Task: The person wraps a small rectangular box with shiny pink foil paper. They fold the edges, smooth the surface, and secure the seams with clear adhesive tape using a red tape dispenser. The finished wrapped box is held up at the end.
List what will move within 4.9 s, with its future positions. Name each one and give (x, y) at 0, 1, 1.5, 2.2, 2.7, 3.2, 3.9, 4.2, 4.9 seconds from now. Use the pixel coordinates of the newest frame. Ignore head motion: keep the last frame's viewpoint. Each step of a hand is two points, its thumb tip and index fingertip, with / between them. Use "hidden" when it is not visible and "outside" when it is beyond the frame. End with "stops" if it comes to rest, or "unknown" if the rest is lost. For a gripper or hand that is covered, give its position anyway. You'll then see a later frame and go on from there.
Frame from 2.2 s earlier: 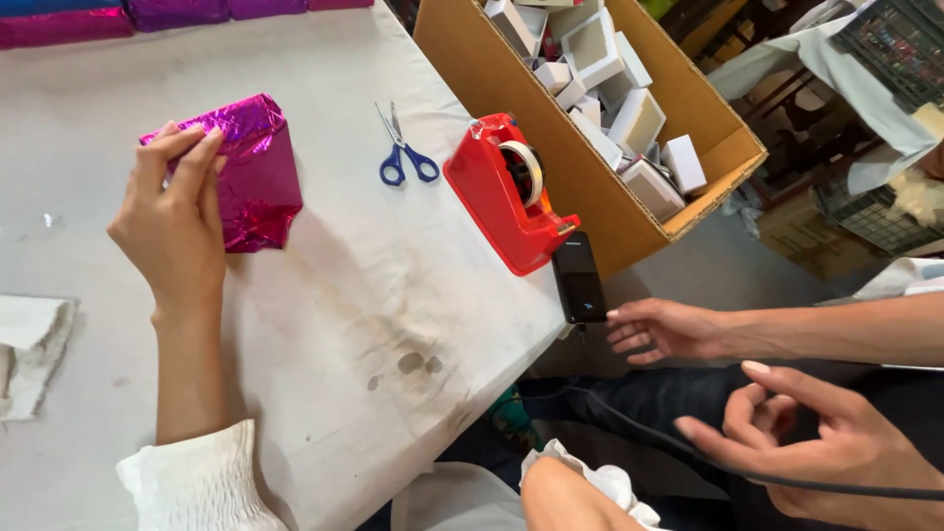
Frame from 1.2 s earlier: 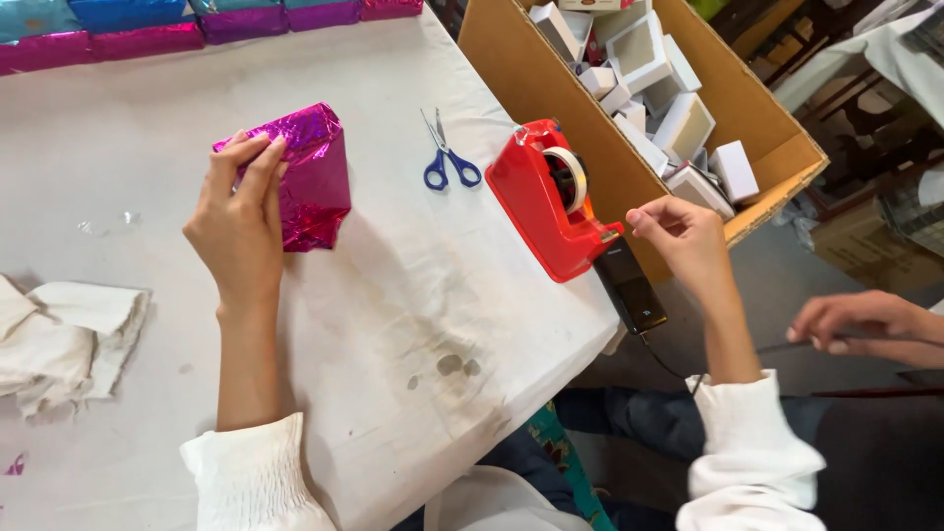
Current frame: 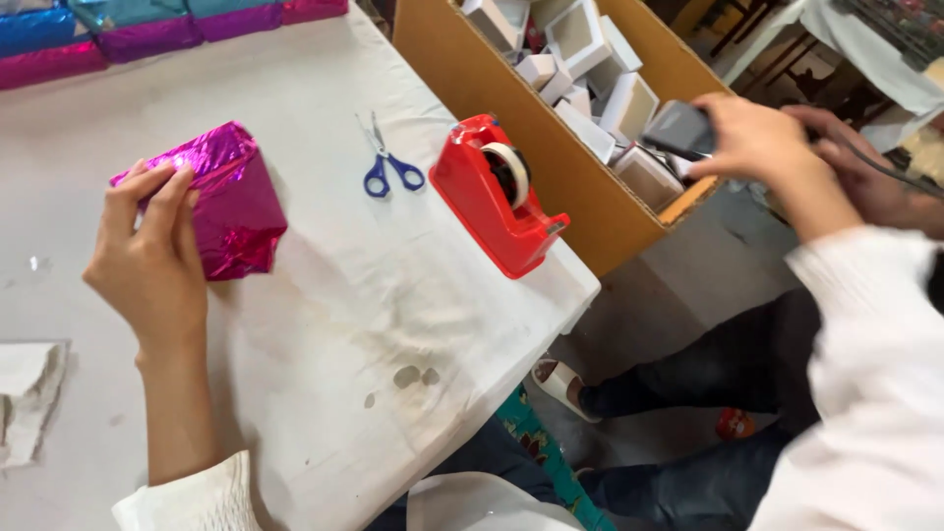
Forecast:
box wrapped in shiny pink foil: (226, 202) (239, 197) (244, 195) (238, 198) stops
black phone-like device with cable: (684, 130) (647, 181) stops
right hand: (691, 181)/(699, 116) (658, 112)/(662, 107) (616, 274)/(615, 279) (594, 235)/(653, 226) (649, 255)/(659, 245) (566, 209)/(562, 213) (586, 215)/(583, 194) (564, 191)/(560, 189) (553, 204)/(551, 207)

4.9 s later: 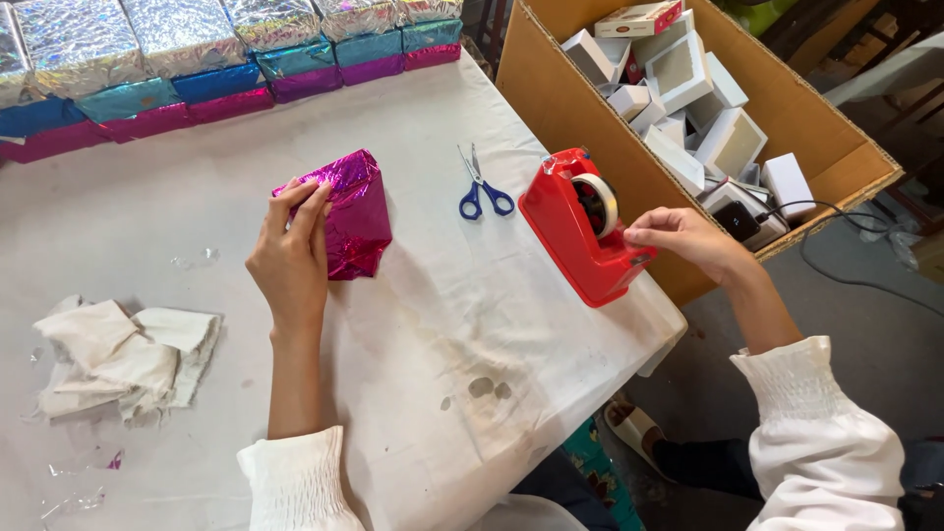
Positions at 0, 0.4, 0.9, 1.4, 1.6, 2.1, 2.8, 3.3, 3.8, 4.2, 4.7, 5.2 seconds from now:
box wrapped in shiny pink foil: (348, 214) (348, 212) (348, 210) (347, 212) (348, 214) (326, 213) (324, 216) (328, 215) (328, 212) (332, 213) (309, 201) (320, 187)
piece of clear adhesive tape: hidden (625, 229) (643, 260) (628, 287) (646, 306) (346, 187) (341, 192) (336, 190) hidden hidden hidden hidden
left hand: (322, 202)/(326, 184) (323, 200)/(327, 182) (323, 198)/(326, 182) (320, 201)/(324, 184) (317, 202)/(321, 185) (307, 204)/(305, 177) (304, 204)/(303, 179) (304, 203)/(303, 177) (305, 200)/(304, 175) (305, 204)/(304, 177) (273, 190)/(258, 173) (296, 187)/(282, 197)
right hand: (631, 235)/(628, 238) (644, 240)/(639, 227) (663, 264)/(679, 254) (637, 285)/(654, 288) (643, 309)/(662, 308) (353, 194)/(378, 179) (337, 196)/(363, 190) (338, 189)/(370, 196) (357, 214)/(359, 197) (352, 242)/(331, 208) (312, 301)/(297, 280) (338, 235)/(299, 255)

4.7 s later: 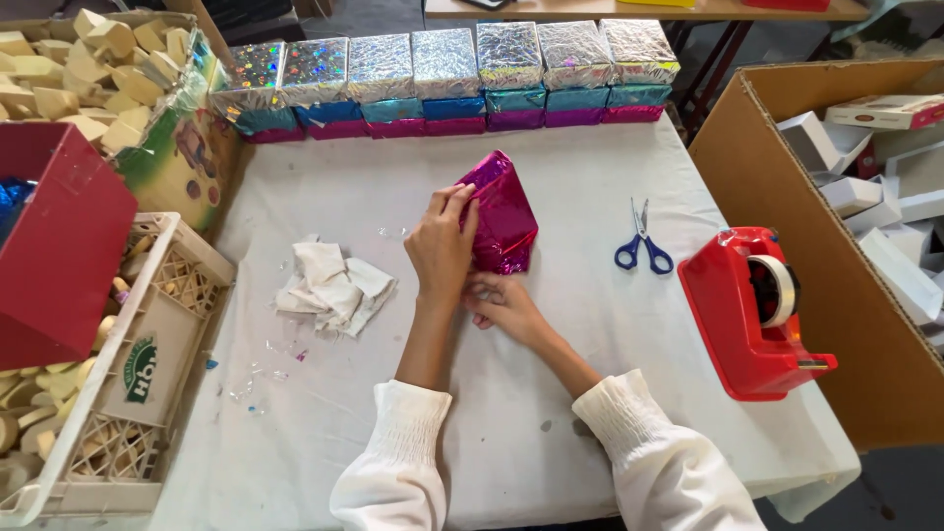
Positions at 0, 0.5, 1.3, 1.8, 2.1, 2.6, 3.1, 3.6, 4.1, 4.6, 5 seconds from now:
box wrapped in shiny pink foil: (497, 215) (509, 207) (552, 205) (533, 207) (534, 226) (539, 238) (565, 233) (548, 236) (537, 229) (530, 236) (529, 231)
left hand: (476, 200)/(470, 185) (494, 202)/(480, 207) (540, 255)/(509, 179) (506, 250)/(465, 189) (513, 249)/(479, 199) (523, 241)/(493, 219) (593, 217)/(574, 206) (568, 159)/(551, 158) (498, 235)/(462, 160) (518, 229)/(507, 182) (532, 209)/(521, 198)
right hand: (471, 297)/(465, 277) (509, 249)/(474, 257) (564, 233)/(553, 230) (544, 246)/(559, 217) (552, 259)/(559, 215) (566, 248)/(567, 208) (570, 242)/(572, 205) (563, 239)/(570, 199) (567, 235)/(574, 190) (566, 235)/(576, 179) (564, 228)/(573, 175)

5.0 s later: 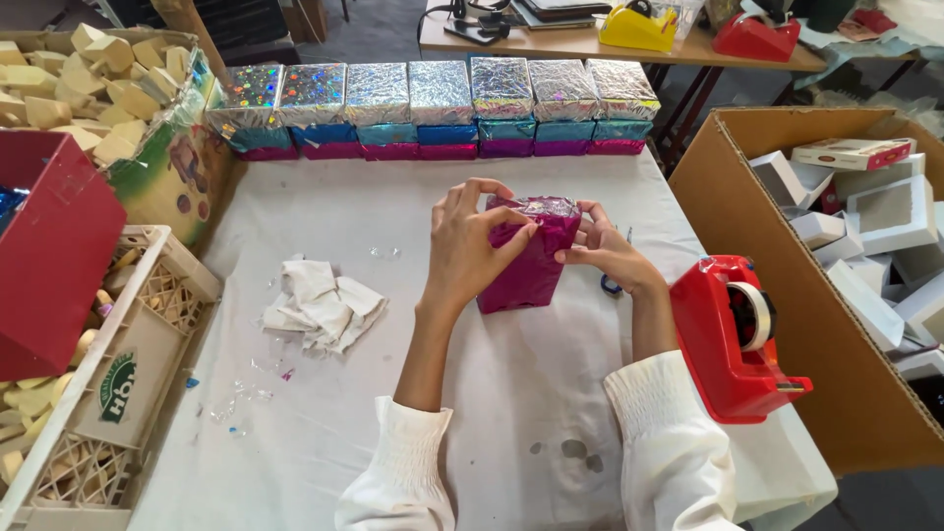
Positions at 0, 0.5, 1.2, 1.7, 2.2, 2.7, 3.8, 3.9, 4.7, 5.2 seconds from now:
left hand: (533, 235)/(522, 224) (542, 244)/(525, 231) (540, 248)/(529, 237) (536, 238)/(531, 230) (526, 244)/(526, 235) (536, 251)/(537, 240) (509, 273)/(475, 203) (510, 274)/(474, 212) (506, 278)/(503, 246) (533, 268)/(526, 246)
right hand: (559, 254)/(567, 204) (559, 254)/(565, 187) (552, 246)/(547, 217) (550, 243)/(550, 227) (550, 233)/(550, 219) (553, 229)/(553, 218) (588, 248)/(599, 213) (591, 257)/(602, 233) (563, 269)/(558, 242) (563, 269)/(554, 222)

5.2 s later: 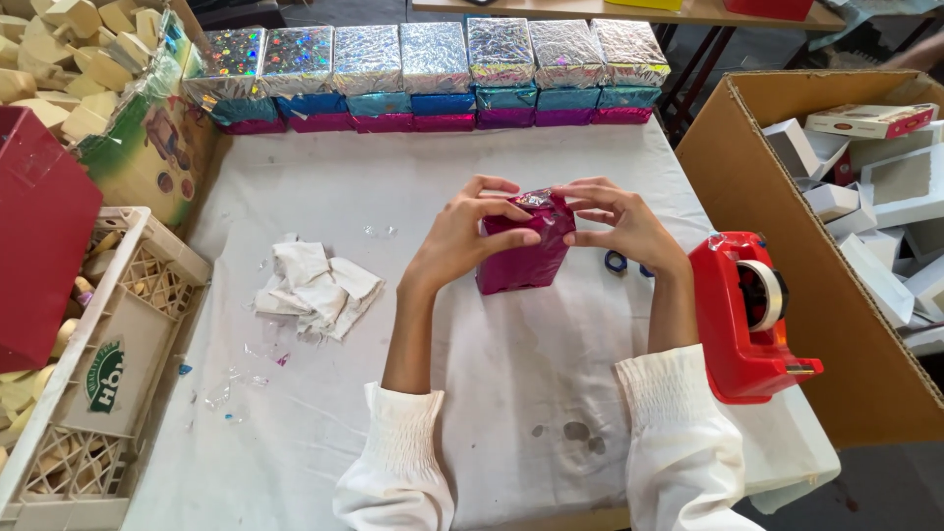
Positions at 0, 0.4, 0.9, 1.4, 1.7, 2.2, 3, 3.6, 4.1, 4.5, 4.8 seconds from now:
box wrapped in shiny pink foil: (524, 242) (534, 236) (547, 232) (528, 235) (524, 233) (523, 237) (523, 244) (540, 244) (547, 246) stops
left hand: (534, 242)/(526, 219) (560, 216)/(538, 209) (571, 207)/(563, 206) (476, 255)/(480, 231) (490, 252)/(491, 223) (516, 239)/(507, 219) (522, 192)/(525, 167) (559, 258)/(531, 232) (549, 256)/(543, 242) (556, 253)/(545, 246) (569, 254)/(548, 244)
right hand: (564, 243)/(556, 193) (560, 251)/(564, 159) (557, 244)/(555, 169) (561, 252)/(579, 201) (562, 242)/(570, 211) (554, 241)/(556, 210) (558, 252)/(552, 231) (559, 254)/(544, 206) (564, 219)/(554, 209) (565, 202)/(560, 196) (565, 200)/(559, 195)

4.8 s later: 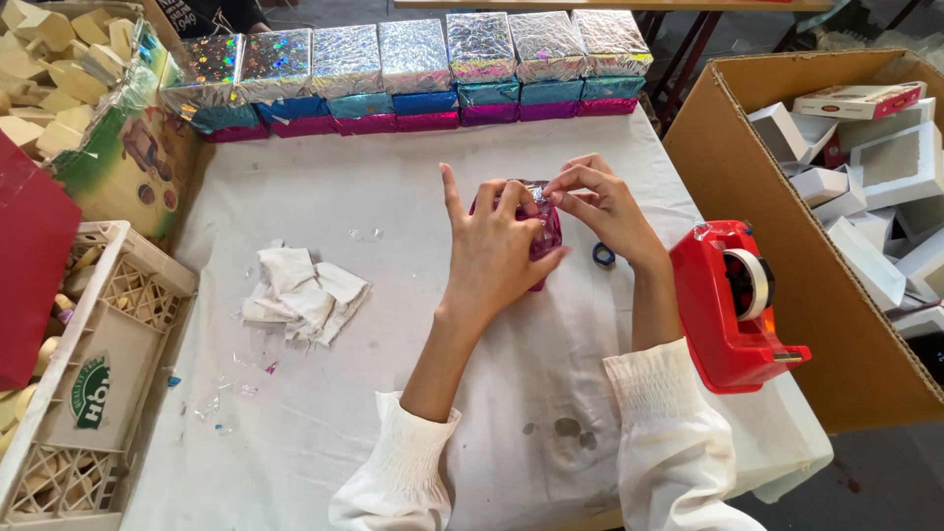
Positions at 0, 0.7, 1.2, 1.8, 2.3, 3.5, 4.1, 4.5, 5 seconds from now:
box wrapped in shiny pink foil: (537, 237) (524, 226) (525, 231) (516, 231) (513, 232) (512, 243) (510, 242) (512, 247) (512, 252)
left hand: (558, 251)/(537, 241) (550, 223)/(538, 219) (539, 196)/(526, 194) (488, 240)/(477, 217) (490, 236)/(469, 212) (507, 213)/(477, 156) (500, 207)/(469, 150) (496, 217)/(495, 204) (507, 246)/(500, 204)
right hand: (553, 196)/(548, 191) (560, 252)/(555, 205) (544, 232)/(558, 190) (544, 228)/(572, 187) (544, 227)/(556, 204) (538, 225)/(541, 213) (538, 221)/(544, 184) (538, 220)/(539, 194) (545, 219)/(539, 212)

